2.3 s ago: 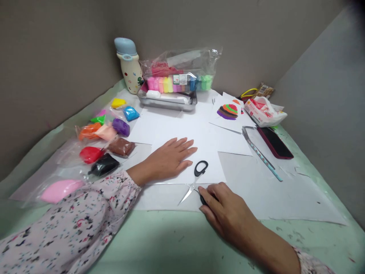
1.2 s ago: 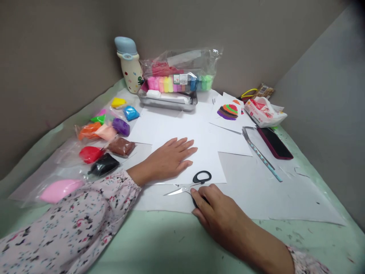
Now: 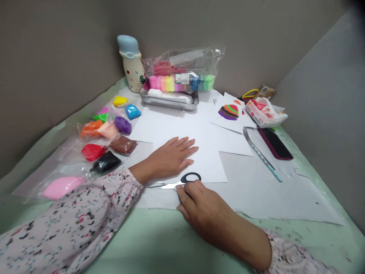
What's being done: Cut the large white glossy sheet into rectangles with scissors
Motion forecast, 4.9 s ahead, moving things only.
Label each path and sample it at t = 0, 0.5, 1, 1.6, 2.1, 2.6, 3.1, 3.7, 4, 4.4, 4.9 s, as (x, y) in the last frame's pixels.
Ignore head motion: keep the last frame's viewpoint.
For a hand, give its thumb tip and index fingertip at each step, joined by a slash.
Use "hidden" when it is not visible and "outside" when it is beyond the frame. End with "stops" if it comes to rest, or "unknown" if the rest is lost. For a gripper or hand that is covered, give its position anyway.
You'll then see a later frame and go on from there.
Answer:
black-handled scissors: (177, 186) (172, 186) (166, 197) (245, 159) (256, 153) stops
white glossy sheet: (188, 158) (188, 158) (188, 158) (188, 158) (188, 158) (183, 159) (172, 159) (189, 138) (188, 145) (198, 171) (200, 171)
stack of white glossy sheets: (188, 161) (188, 161) (188, 161) (188, 161) (188, 161) (183, 161) (172, 162) (188, 141) (186, 149) (194, 175) (194, 176)
right hand: (181, 207)/(178, 198) (176, 209)/(175, 202) (178, 218)/(173, 215) (244, 173)/(242, 164) (218, 171)/(217, 164) (214, 166)/(216, 162) (204, 160)/(207, 163) (203, 115)/(204, 113) (196, 121)/(197, 119) (201, 133)/(201, 130) (218, 161)/(217, 159)

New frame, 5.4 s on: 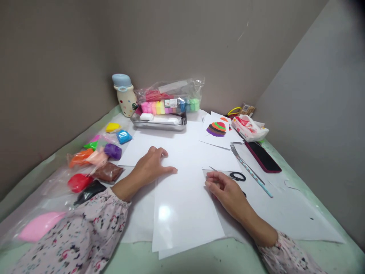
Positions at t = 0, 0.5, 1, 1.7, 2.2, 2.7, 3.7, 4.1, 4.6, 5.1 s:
white glossy sheet: (184, 196) (184, 198) (185, 198) (188, 198) (191, 199) (191, 197) (185, 171) (181, 171) (185, 163) (179, 155)
left hand: (176, 170)/(167, 157) (174, 169)/(165, 157) (169, 158)/(164, 157) (169, 149)/(164, 148) (174, 158)/(169, 148) (174, 162)/(164, 155) (164, 144)/(160, 145) (157, 143)/(156, 143) (180, 158)/(182, 154) (173, 153)/(176, 149)
right hand: (207, 183)/(206, 178) (204, 191)/(204, 181) (207, 187)/(205, 178) (209, 180)/(209, 175) (210, 176)/(211, 180) (214, 173)/(217, 187) (210, 179)/(207, 183) (207, 183)/(208, 191) (211, 176)/(211, 182) (208, 179)/(210, 182)

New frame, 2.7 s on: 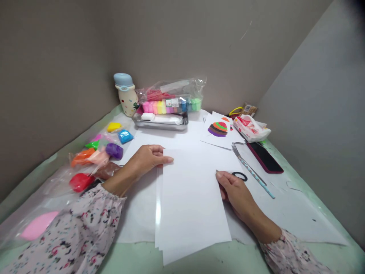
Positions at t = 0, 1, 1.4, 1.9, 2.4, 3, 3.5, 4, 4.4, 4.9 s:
black-handled scissors: (234, 175) (234, 175) (234, 175) (234, 175) (234, 175) (228, 177) (230, 180) (235, 186) (236, 169) (232, 165)
white glossy sheet: (192, 197) (185, 171) (181, 171) (185, 164) (178, 155) (178, 159) (178, 157) (176, 155) (176, 157) (180, 157)
left hand: (175, 162)/(165, 154) (165, 144)/(161, 144) (158, 142)/(157, 142) (181, 158)/(183, 154) (174, 152)/(177, 149) (176, 159)/(178, 152) (176, 158)/(178, 153) (173, 155)/(176, 149) (173, 155)/(175, 148) (175, 159)/(178, 152)
right hand: (216, 173)/(218, 188) (211, 180)/(208, 183) (208, 183)/(209, 191) (212, 176)/(212, 183) (209, 179)/(211, 183) (241, 185)/(227, 172) (242, 189)/(230, 177) (245, 196)/(233, 182) (238, 172)/(226, 165) (218, 182)/(220, 163)

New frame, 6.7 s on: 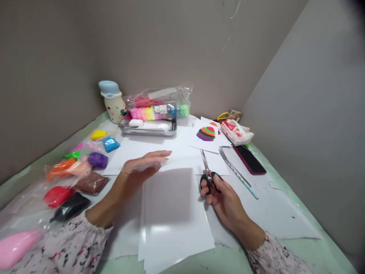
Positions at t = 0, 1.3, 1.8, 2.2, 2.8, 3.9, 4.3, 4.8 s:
black-handled scissors: (208, 174) (210, 172) (209, 174) (209, 177) (213, 199) (210, 200) stops
white glossy sheet: (171, 162) (177, 170) (177, 162) (161, 153) stops
left hand: (161, 168)/(167, 162) (170, 175)/(167, 169) (175, 175)/(176, 168) (161, 166)/(159, 155) (157, 163)/(159, 154) (158, 163)/(160, 153) stops
right hand: (214, 175)/(205, 175) (205, 182)/(207, 172) (204, 183)/(205, 173) (223, 180)/(208, 177) (217, 211)/(210, 192) stops

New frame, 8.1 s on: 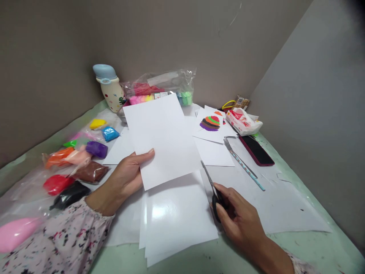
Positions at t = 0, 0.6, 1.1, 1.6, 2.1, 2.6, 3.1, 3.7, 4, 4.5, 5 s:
white glossy sheet: (162, 139) (164, 141) (164, 142) (165, 143) (165, 143) (166, 143) (170, 146) stops
left hand: (157, 153)/(161, 142) (159, 156)/(161, 143) (159, 155)/(161, 144) (161, 157)/(162, 144) (160, 157)/(161, 144) (160, 157)/(162, 146) (164, 160)/(164, 150) stops

